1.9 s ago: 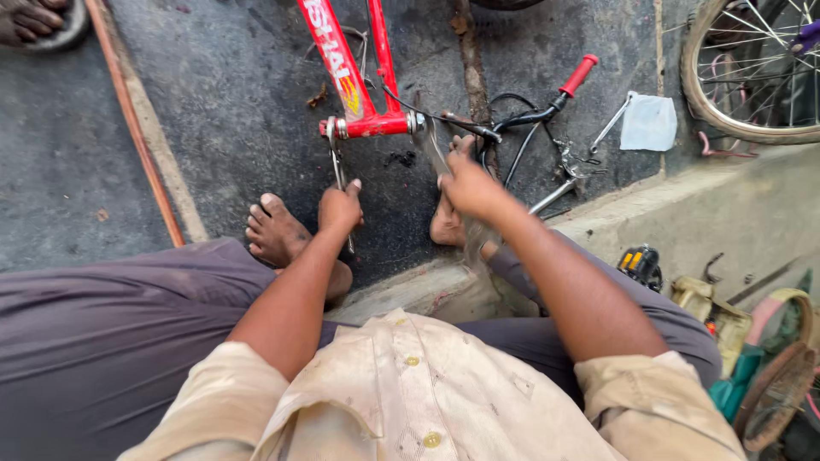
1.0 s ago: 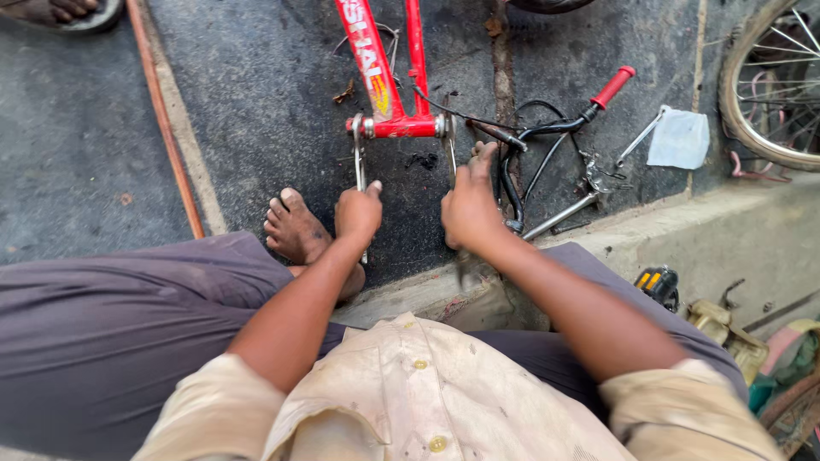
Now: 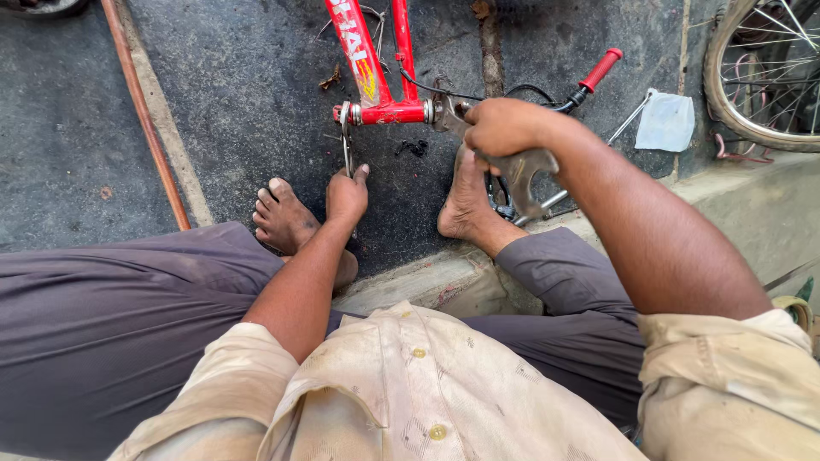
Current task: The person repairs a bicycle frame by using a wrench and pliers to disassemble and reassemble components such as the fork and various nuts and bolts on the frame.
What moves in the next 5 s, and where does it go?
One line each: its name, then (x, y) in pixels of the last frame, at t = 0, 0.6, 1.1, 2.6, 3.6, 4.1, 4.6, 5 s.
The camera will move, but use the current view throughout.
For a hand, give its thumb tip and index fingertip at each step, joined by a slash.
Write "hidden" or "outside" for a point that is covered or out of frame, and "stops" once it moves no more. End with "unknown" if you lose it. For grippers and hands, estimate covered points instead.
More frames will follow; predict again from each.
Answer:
large open-ended wrench: (493, 149) (449, 188) (494, 169) (495, 160) (470, 196) (473, 179) (431, 214) (412, 214)
left hand: (363, 166)/(356, 174) (369, 165)/(369, 188) (364, 165)/(356, 175) (361, 169)/(354, 178) (362, 174)/(360, 193) (362, 171)/(357, 180) (366, 170)/(367, 196) (362, 171)/(360, 187)
right hand: (473, 142)/(473, 147) (443, 161)/(474, 128) (475, 161)/(471, 157) (477, 154)/(477, 161) (459, 187)/(455, 183) (462, 174)/(465, 172) (422, 210)/(431, 211) (436, 130)/(434, 108)

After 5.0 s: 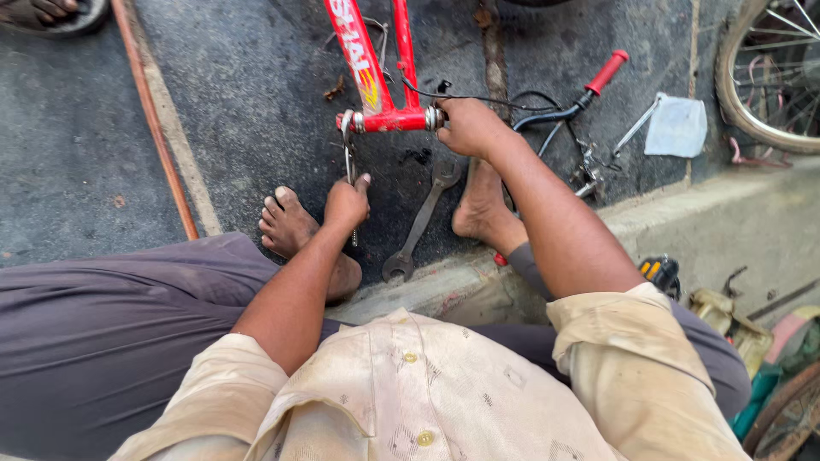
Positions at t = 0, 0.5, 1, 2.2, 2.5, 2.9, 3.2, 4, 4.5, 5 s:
left hand: (368, 173)/(367, 188) (365, 170)/(362, 187) (364, 169)/(363, 193) (360, 174)/(357, 182) (363, 177)/(365, 205) (363, 174)/(358, 185) (364, 173)/(363, 193) (369, 173)/(368, 190) (370, 171)/(374, 202) (372, 177)/(375, 189)
right hand: (442, 132)/(440, 109) (439, 132)/(445, 117) (433, 124)/(437, 113) (434, 136)/(438, 122) (434, 107)/(437, 106) (429, 133)/(428, 117) (438, 110)/(441, 107) (439, 98)/(444, 97) (434, 138)/(454, 92) (446, 122)/(449, 115)

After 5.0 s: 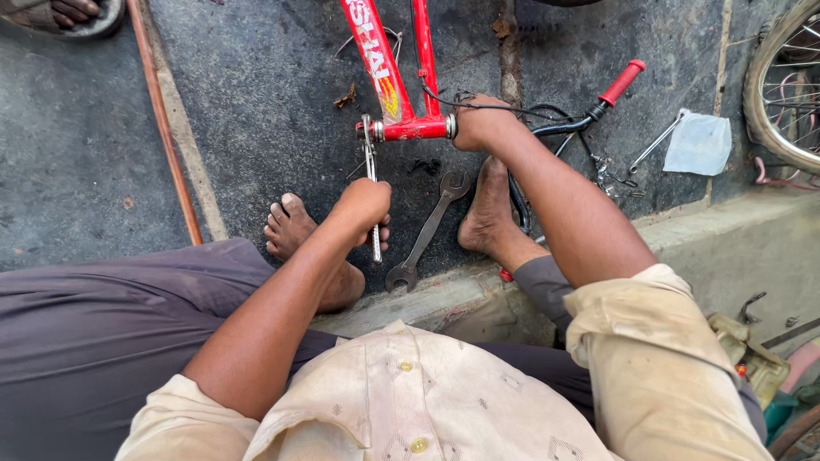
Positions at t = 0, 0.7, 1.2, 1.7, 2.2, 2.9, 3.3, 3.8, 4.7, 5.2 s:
right hand: (462, 136)/(465, 129) (461, 146)/(470, 133) (459, 126)/(464, 122) (452, 143)/(458, 114) (457, 116)/(460, 117) (453, 122)/(456, 117) (447, 132)/(443, 106) (450, 113)/(457, 109) (461, 123)/(460, 122) (461, 122)/(461, 120)

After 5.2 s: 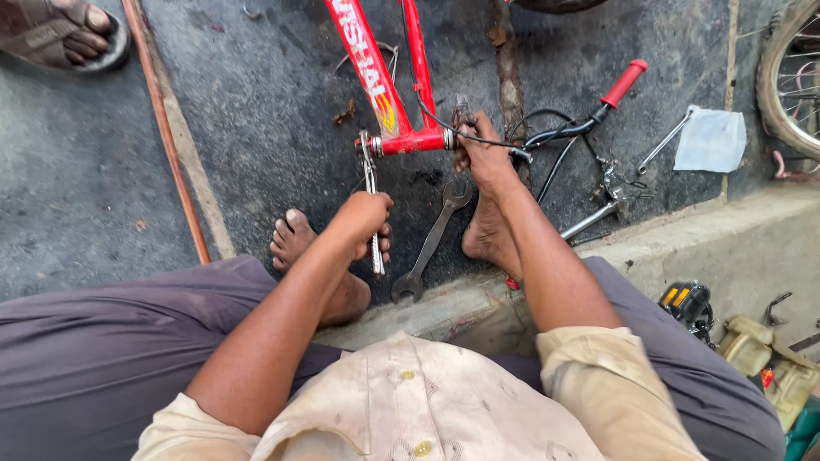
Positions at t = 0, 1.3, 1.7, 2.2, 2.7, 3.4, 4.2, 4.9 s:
headset nut with metal bracket: (460, 133) (458, 133) (453, 128) (451, 135) (449, 134) (453, 135) (442, 134) (439, 140)
left hand: (389, 201)/(388, 214) (383, 202)/(387, 212) (382, 203)/(388, 220) (382, 206)/(387, 216) (383, 197)/(387, 228) (389, 198)/(390, 228) (382, 201)/(382, 232) (381, 203)/(381, 235)
right hand: (459, 129)/(458, 127) (460, 144)/(461, 113) (457, 155)/(459, 133) (453, 128)/(456, 129) (456, 153)/(461, 141) (461, 158)/(465, 144) (452, 145)/(455, 139) (453, 157)/(454, 145)

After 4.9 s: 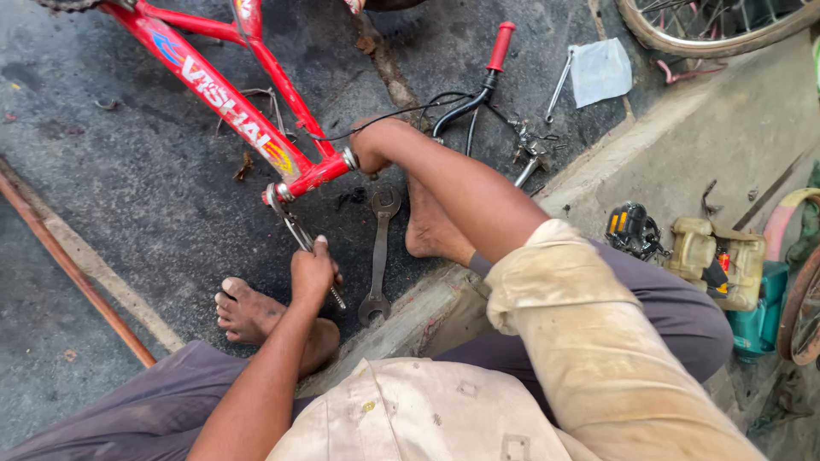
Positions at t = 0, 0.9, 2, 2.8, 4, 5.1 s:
silver locking pliers: (297, 232) (297, 223) (303, 224) (300, 224) (301, 225) (304, 216)
left hand: (322, 234)/(333, 264) (322, 231)/(333, 260) (324, 231)/(335, 257) (322, 231)/(334, 258) (321, 228)/(334, 254) (320, 226)/(334, 247)
right hand: (375, 168)/(373, 156) (365, 144)/(367, 139) (367, 150)/(363, 143) (361, 144)/(361, 146) (364, 188)/(372, 185) (411, 176)/(410, 144)

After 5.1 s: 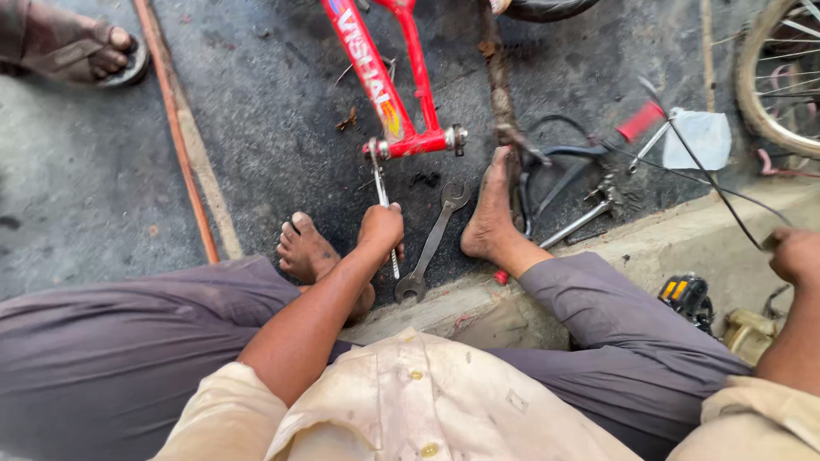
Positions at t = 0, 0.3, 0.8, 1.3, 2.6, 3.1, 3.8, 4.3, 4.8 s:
black handlebar with red grip and cables: (577, 151) (592, 172) stops
right hand: (501, 185)/(505, 154) (737, 157)/(741, 132) (471, 154)/(465, 128) (479, 141)/(473, 130) (464, 140)/(463, 129) (461, 136)/(460, 139) (450, 159)/(448, 153) (449, 157)/(451, 133) (453, 157)/(453, 135)

